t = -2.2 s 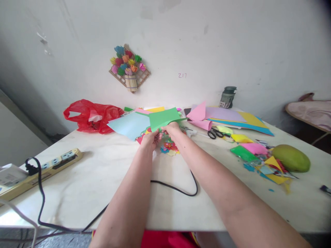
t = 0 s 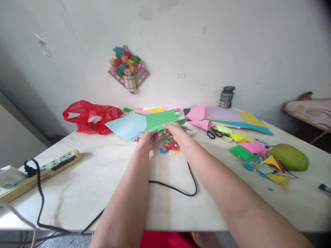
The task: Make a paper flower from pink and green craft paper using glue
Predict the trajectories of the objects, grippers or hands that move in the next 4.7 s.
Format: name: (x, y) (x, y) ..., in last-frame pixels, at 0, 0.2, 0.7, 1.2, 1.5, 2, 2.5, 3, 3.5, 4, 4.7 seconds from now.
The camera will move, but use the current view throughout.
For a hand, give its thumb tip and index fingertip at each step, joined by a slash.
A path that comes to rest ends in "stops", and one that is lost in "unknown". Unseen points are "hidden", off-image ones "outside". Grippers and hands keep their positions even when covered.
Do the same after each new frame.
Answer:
right hand: (163, 125)/(165, 130) (166, 124)/(167, 127) (166, 124)/(166, 126) (167, 126)/(166, 126) (168, 127)/(166, 126) (171, 127)/(170, 125) (167, 129)/(168, 127) (168, 126)/(171, 128) (170, 127)/(172, 128) (164, 133)/(164, 131) (162, 132)/(162, 133)

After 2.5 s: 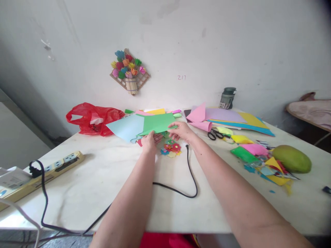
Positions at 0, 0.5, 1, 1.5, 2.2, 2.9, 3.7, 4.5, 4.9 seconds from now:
left hand: (154, 132)/(156, 133) (160, 127)/(162, 132) (161, 129)/(162, 133) (160, 132)/(160, 132) (160, 133)/(160, 132) (159, 129)/(161, 131) (164, 131)/(162, 133) (158, 130)/(157, 131) (158, 130)/(159, 130)
right hand: (168, 130)/(169, 128) (169, 128)/(172, 129) (171, 129)/(173, 130) (165, 134)/(164, 133) (163, 134)/(163, 135) (163, 132)/(163, 133) (164, 132)/(166, 132) (163, 129)/(166, 130) (165, 128)/(167, 128)

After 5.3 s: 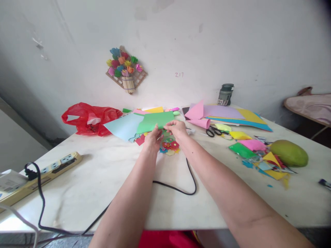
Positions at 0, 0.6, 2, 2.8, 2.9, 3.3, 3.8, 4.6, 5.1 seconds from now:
green paper sheet: (156, 122) (154, 123) (151, 125) (152, 124) (152, 124) (154, 123) (157, 121) (161, 121) (162, 121)

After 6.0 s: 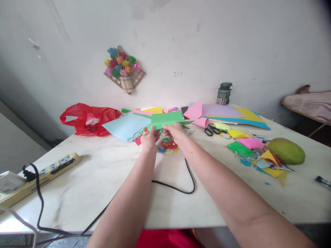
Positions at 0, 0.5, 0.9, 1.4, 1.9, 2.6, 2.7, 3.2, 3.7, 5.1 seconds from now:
green paper sheet: (167, 119) (167, 120) (166, 119) (162, 117) (169, 116) (144, 107) (140, 112) (134, 113) (136, 120) (140, 129)
left hand: (154, 125)/(156, 130) (156, 126)/(156, 129) (155, 124)/(156, 127) (149, 122)/(149, 123) (149, 114)/(150, 115) (128, 113)/(127, 114) (123, 118)/(122, 118) (117, 109)/(118, 109) (125, 136)/(122, 140) (126, 149)/(123, 135)
right hand: (163, 125)/(164, 129) (162, 127)/(163, 131) (165, 123)/(164, 128) (173, 121)/(170, 120) (181, 122)/(184, 119) (169, 106)/(167, 101) (167, 109)/(163, 104) (154, 102)/(152, 97) (155, 129)/(150, 125) (139, 145)/(138, 147)

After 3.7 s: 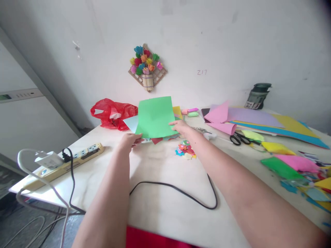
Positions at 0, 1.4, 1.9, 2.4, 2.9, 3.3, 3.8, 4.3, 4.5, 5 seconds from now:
green paper sheet: (156, 118) (159, 127) (156, 128) stops
left hand: (144, 133)/(141, 137) (143, 146)/(142, 132) (148, 146)/(147, 146) (149, 148)/(147, 147) (145, 149)/(142, 148) (143, 149)/(142, 148) (142, 149)/(141, 149) (143, 149)/(139, 150) (143, 150)/(137, 145) (143, 142)/(134, 133)
right hand: (173, 129)/(168, 124) (156, 143)/(154, 145) (158, 144)/(156, 146) (154, 146)/(152, 146) (152, 147)/(151, 147) (150, 148)/(149, 148) (149, 148)/(149, 148) (148, 149)/(151, 148) stops

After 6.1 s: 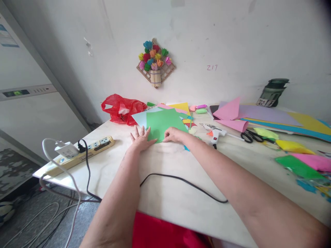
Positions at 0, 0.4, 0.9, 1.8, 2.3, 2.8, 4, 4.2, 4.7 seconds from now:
right hand: (164, 142)/(166, 141) (164, 143)/(167, 140) (164, 142)/(167, 139) (169, 143)/(175, 133) (172, 142)/(175, 135) (177, 140)/(176, 138) (183, 139)/(181, 137) (184, 139)/(181, 138) (186, 138)/(183, 138)

